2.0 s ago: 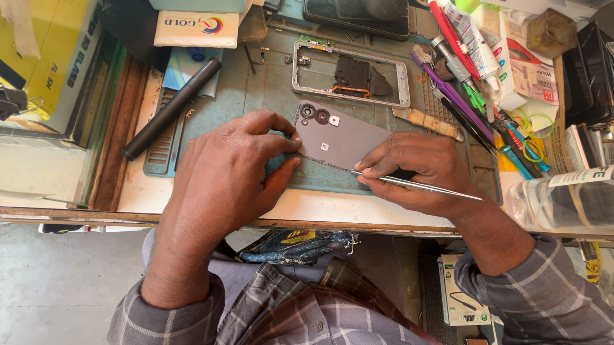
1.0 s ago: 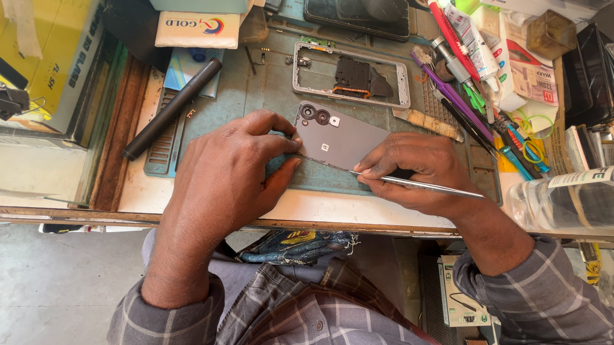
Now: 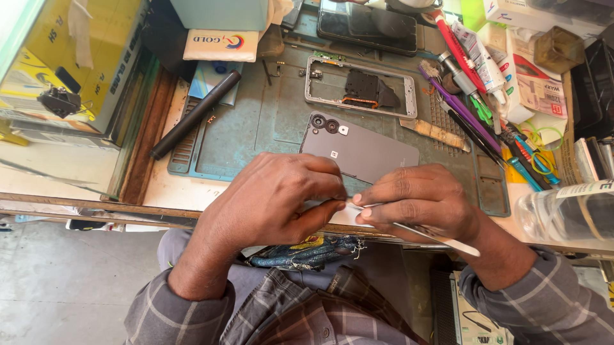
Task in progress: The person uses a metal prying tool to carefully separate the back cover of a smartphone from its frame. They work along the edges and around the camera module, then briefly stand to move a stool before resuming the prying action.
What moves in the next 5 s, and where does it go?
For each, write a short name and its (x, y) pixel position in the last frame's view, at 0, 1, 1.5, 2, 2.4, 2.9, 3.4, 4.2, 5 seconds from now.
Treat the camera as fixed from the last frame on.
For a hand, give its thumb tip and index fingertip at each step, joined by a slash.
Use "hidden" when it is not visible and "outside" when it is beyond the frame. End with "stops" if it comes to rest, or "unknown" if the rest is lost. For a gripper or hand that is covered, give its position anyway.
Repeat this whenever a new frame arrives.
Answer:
metal tweezers: (414, 228) (423, 185) (420, 187) (417, 190) (421, 187) (416, 194) (417, 191) (419, 190) (421, 187)
left hand: (338, 209)/(336, 199) (305, 154)/(300, 144) stops
right hand: (364, 222)/(371, 216) (384, 187)/(389, 176) (382, 189)/(387, 181) (378, 191)/(382, 183) (382, 188)/(391, 180) (378, 192)/(384, 185) (378, 192)/(383, 185) (378, 188)/(385, 182) (379, 188)/(388, 182)

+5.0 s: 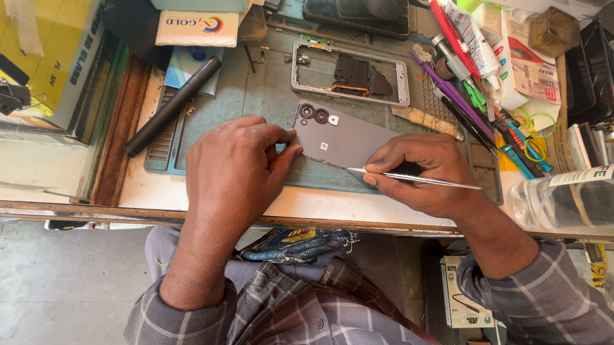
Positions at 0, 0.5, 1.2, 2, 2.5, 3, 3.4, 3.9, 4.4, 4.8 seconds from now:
right hand: (370, 180)/(380, 174) (371, 179)/(380, 173) (370, 179)/(379, 174) (367, 183)/(376, 175) (367, 182)/(374, 175) (368, 181)/(376, 174) (369, 182)/(378, 174) (369, 180)/(379, 173) (366, 181)/(376, 174) (369, 175)/(372, 158)

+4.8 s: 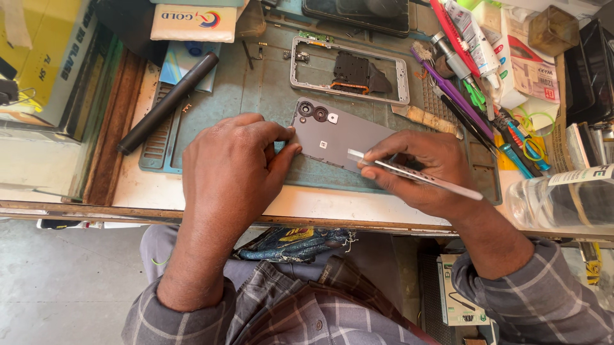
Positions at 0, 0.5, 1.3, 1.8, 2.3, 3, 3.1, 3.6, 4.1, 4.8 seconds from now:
metal tweezers: (416, 174) (409, 176) (411, 184) (418, 182) (416, 173) (411, 166) (410, 168) (404, 180) (404, 178) (411, 171)
left hand: (295, 146)/(286, 138) (330, 168)/(322, 157) (343, 155)/(336, 158) (337, 305)/(314, 276) (279, 148)/(268, 133) (275, 152)/(279, 139) stops
right hand: (369, 174)/(372, 157) (377, 162)/(371, 156) (381, 171)/(375, 161) (385, 166)/(378, 159) (372, 171)/(367, 154) (368, 175)/(377, 168) (367, 175)/(376, 168) (360, 180)/(368, 174) stops

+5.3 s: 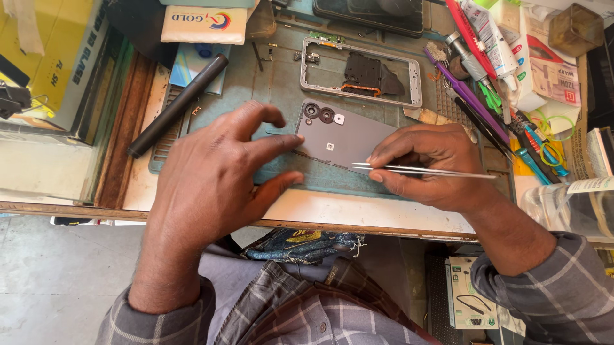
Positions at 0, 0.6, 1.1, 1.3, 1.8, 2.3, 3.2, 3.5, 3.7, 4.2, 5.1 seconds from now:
left hand: (299, 179)/(295, 140) (302, 193)/(302, 160) (307, 219)/(308, 165) (310, 218)/(309, 163) (309, 211)/(311, 160) (318, 188)/(311, 159) (315, 167)/(312, 147) (329, 161)/(323, 140) (327, 160)/(314, 146) stops

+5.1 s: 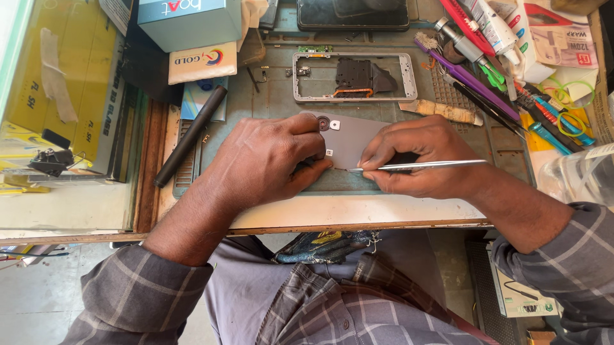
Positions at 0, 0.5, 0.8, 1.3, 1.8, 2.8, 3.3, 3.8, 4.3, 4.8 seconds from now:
metal tweezers: (417, 165) (416, 166) (416, 165) (415, 164) (414, 168) (408, 170) (409, 168) (411, 163) (421, 159) (432, 158)
left hand: (327, 164)/(313, 156) (326, 164)/(312, 156) (327, 164)/(313, 156) (325, 163)/(311, 155) (326, 164)/(314, 155) (324, 165)/(312, 156) (323, 165)/(313, 155) (323, 165)/(311, 156) (329, 168)/(320, 158) (339, 172)/(330, 162)
right hand: (373, 181)/(374, 171) (370, 181)/(373, 172) (370, 179)/(370, 170) (371, 179)/(371, 170) (368, 180)/(369, 173) (364, 179)/(364, 172) (364, 179)/(363, 173) (366, 178)/(365, 170) (366, 170)/(371, 161) (370, 170)/(376, 162)

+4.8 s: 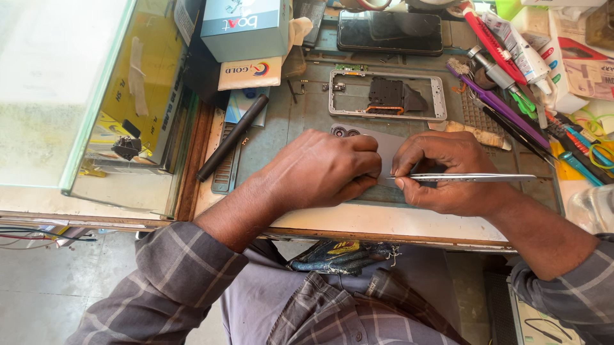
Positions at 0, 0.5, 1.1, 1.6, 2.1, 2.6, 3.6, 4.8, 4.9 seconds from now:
metal tweezers: (462, 177) (461, 174) (444, 188) (442, 187) (441, 169) (441, 180) (442, 185) (436, 190) (435, 188)
left hand: (369, 183)/(361, 173) (369, 176)/(360, 166) (355, 193)/(347, 171) (356, 181)/(356, 175) (338, 156)/(312, 164) (331, 160)/(322, 152) stops
right hand: (399, 184)/(406, 176) (398, 185)/(405, 175) (391, 198)/(399, 181) (392, 194)/(398, 173) (401, 180)/(399, 158) (398, 188)/(398, 178) (399, 196)/(397, 187) (393, 196)/(388, 190) (390, 197)/(387, 189)

